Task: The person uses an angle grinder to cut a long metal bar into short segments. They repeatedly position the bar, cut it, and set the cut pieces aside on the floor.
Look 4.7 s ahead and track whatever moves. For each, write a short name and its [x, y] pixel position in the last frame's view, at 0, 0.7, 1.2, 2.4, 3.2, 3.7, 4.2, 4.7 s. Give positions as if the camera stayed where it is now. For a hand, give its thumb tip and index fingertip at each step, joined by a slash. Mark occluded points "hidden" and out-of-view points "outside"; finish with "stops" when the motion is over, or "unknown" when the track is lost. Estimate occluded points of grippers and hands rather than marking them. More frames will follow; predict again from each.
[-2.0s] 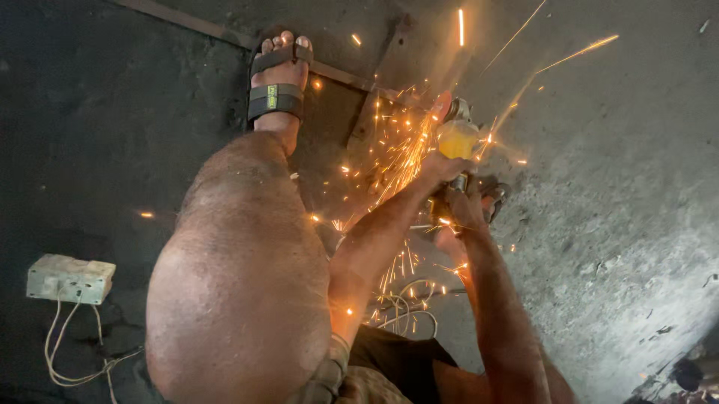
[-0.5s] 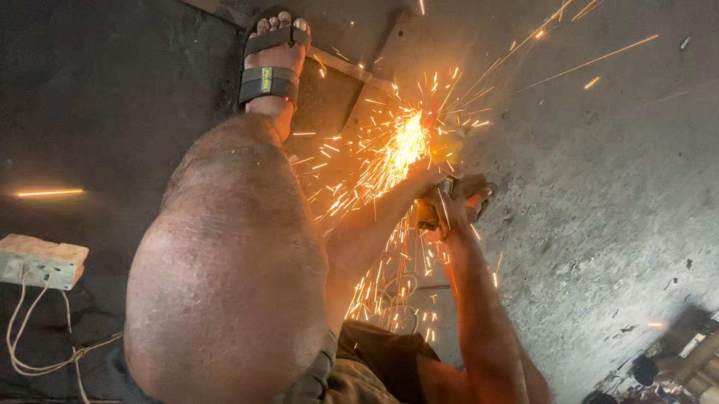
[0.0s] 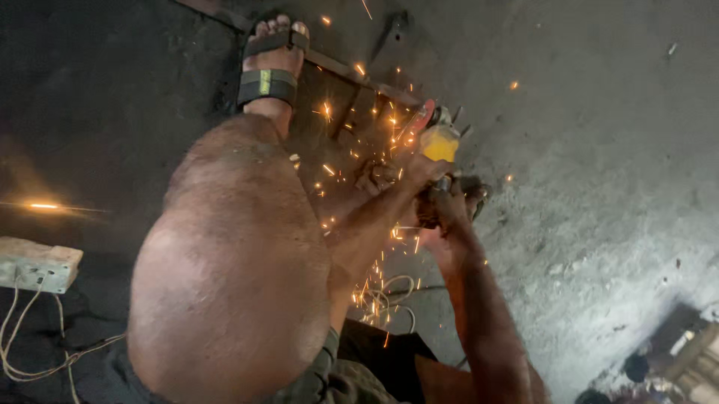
yellow angle grinder: [438, 155] [410, 161] [414, 149] [421, 136] [419, 138] [414, 149] [415, 145] [417, 139]
left hand: [470, 169]/[458, 147] [428, 178]/[414, 170] [431, 163]/[418, 156] [443, 151]/[428, 141] [438, 153]/[430, 141] [434, 164]/[422, 152] [433, 159]/[420, 152] [436, 154]/[408, 121]
right hand: [433, 180]/[438, 168] [389, 199]/[408, 181] [395, 181]/[411, 165] [407, 176]/[423, 155] [408, 177]/[419, 158] [397, 186]/[415, 166] [404, 179]/[419, 161] [401, 176]/[416, 160]

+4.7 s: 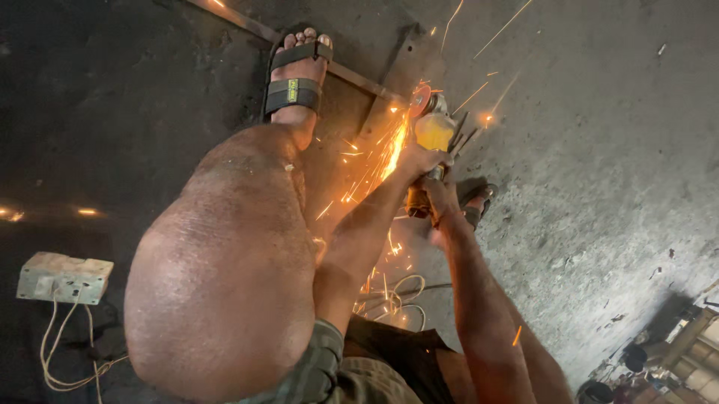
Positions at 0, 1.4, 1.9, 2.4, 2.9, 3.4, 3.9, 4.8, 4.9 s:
yellow angle grinder: [433, 144] [489, 243] [496, 255] [487, 247] [464, 232] [437, 174] [431, 164] [438, 154] [439, 152]
long flat metal bar: [242, 21] [242, 21] [242, 21] [271, 29] [265, 32] stops
left hand: [452, 158]/[422, 125] [437, 149]/[431, 108] [371, 123]/[376, 94] [378, 90]/[382, 82] [397, 126]/[391, 119] [459, 190]/[451, 190] [448, 179]/[440, 172] [455, 167]/[447, 165] [455, 166]/[446, 168]
right hand: [418, 180]/[431, 164] [482, 301]/[460, 263] [482, 305]/[463, 268] [474, 299]/[458, 260] [451, 272]/[439, 246] [419, 205]/[433, 183] [413, 199]/[429, 180] [417, 191]/[432, 171] [418, 190]/[433, 169]

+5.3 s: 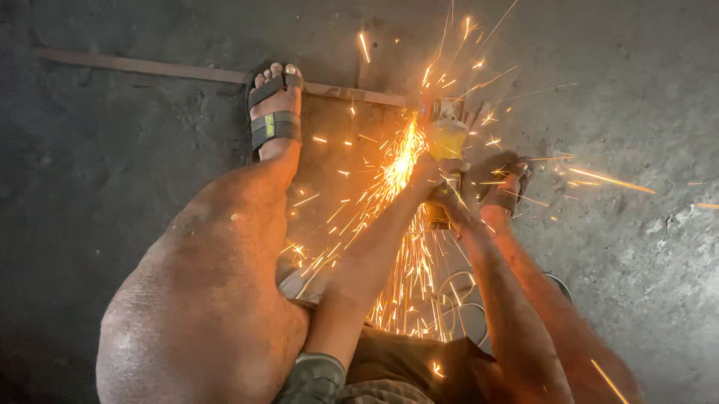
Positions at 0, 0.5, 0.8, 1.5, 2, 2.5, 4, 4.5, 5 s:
yellow angle grinder: [445, 151] [448, 135] [448, 150] [454, 140] [451, 133] [453, 139] [430, 143] [422, 141] [423, 135]
left hand: [467, 163]/[464, 161] [473, 146]/[464, 146] [476, 157]/[473, 159] [477, 152]/[460, 139] [477, 140]/[464, 131] [480, 145]/[441, 114] [447, 156]/[439, 149] [439, 154]/[431, 149] [442, 146]/[433, 136]
right hand: [432, 196]/[448, 171] [441, 182]/[448, 163] [436, 191]/[449, 168] [448, 183]/[460, 156] [448, 177]/[457, 151] [446, 182]/[455, 158] [412, 189]/[428, 168] [408, 185]/[424, 163] [412, 175]/[426, 153]

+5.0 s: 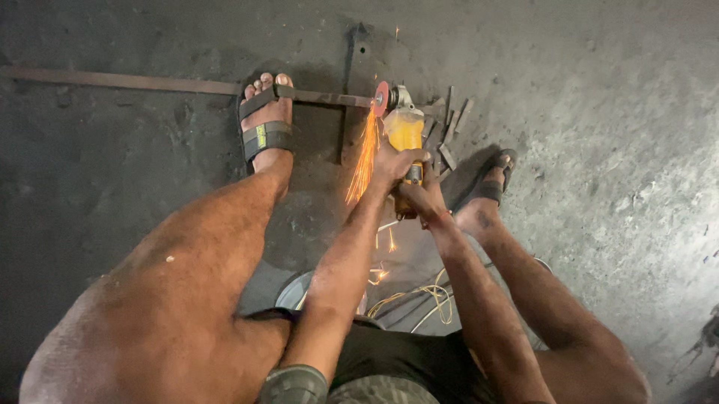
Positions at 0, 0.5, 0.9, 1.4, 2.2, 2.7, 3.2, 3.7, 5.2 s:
yellow angle grinder: [406, 141] [401, 148] [399, 136] [396, 152] [404, 140] [399, 144] [397, 143] [399, 142] [493, 226]
long flat metal bar: [208, 86] [208, 86] [208, 86] [208, 86] [208, 86] [208, 86] [208, 86] [208, 86] [189, 78]
left hand: [426, 152]/[416, 143] [424, 158]/[420, 150] [423, 141]/[413, 140] [423, 160]/[413, 143] [428, 148]/[417, 142] [423, 154]/[411, 145] [421, 145]/[415, 142] [428, 146]/[419, 121] [299, 114]/[292, 71]
right hand: [398, 183]/[409, 159] [396, 187]/[408, 160] [397, 179]/[406, 152] [391, 193]/[405, 163] [408, 185]/[412, 158] [403, 191]/[406, 163] [394, 187]/[407, 158] [397, 184]/[403, 160] [496, 287]/[472, 251]

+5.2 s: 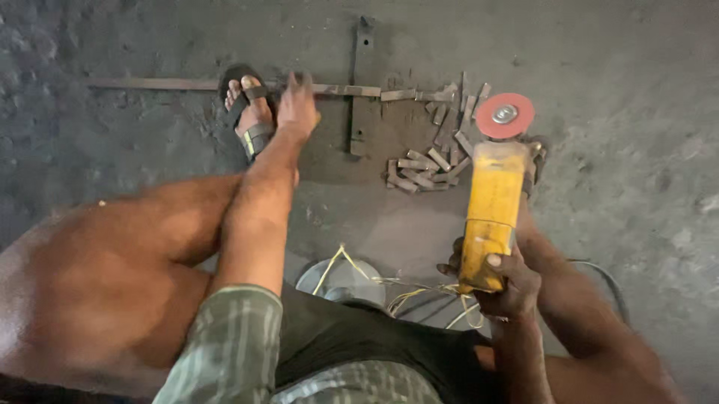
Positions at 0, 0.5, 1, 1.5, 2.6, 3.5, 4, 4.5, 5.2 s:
yellow angle grinder: [494, 196] [489, 202] [476, 199] [466, 197] [464, 196] [436, 143] [439, 129] stops
long flat metal bar: [234, 85] [295, 98] [291, 100] [292, 98] [309, 90] [305, 95] stops
left hand: [319, 107]/[312, 67] [383, 95]/[383, 78] [345, 98]/[352, 85] [344, 84]/[348, 59] [351, 82]/[352, 72] [457, 149]/[451, 141] [459, 136]/[455, 133] [463, 134]/[455, 132] [464, 130]/[461, 138]
right hand: [496, 259]/[475, 226] [487, 248]/[466, 224] [474, 248]/[455, 226] [466, 243]/[448, 222] [462, 239]/[446, 218] [424, 188]/[440, 163] [433, 175]/[445, 150] [436, 171]/[448, 149] [441, 171]/[453, 142]

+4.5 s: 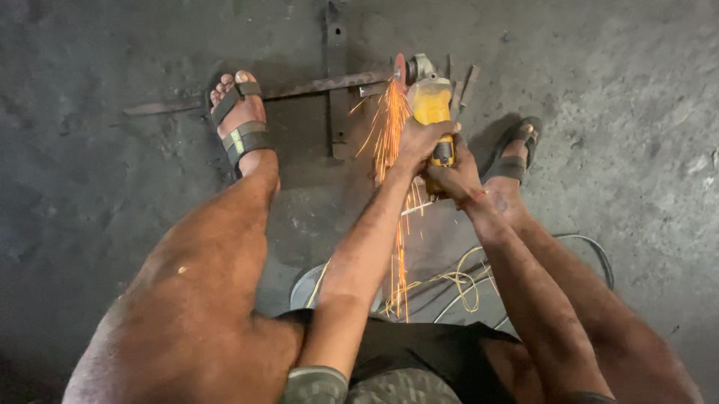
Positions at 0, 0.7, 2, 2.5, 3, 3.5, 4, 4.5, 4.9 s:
yellow angle grinder: [433, 118] [435, 118] [431, 99] [435, 112] [435, 114] [436, 116] [435, 112] [449, 118] [406, 128]
left hand: [456, 125]/[447, 121] [458, 120]/[454, 128] [458, 97]/[447, 73] [462, 108]/[445, 83] [463, 116]/[455, 107] [460, 120]/[446, 112] [463, 109]/[456, 114] [473, 128]/[455, 113] [427, 139]/[417, 132]
right hand: [430, 166]/[440, 139] [434, 162]/[445, 129] [437, 145]/[444, 121] [436, 160]/[445, 131] [434, 159]/[444, 128] [437, 160]/[446, 133] [440, 155]/[442, 138] [449, 174]/[461, 132] [404, 178]/[416, 148]

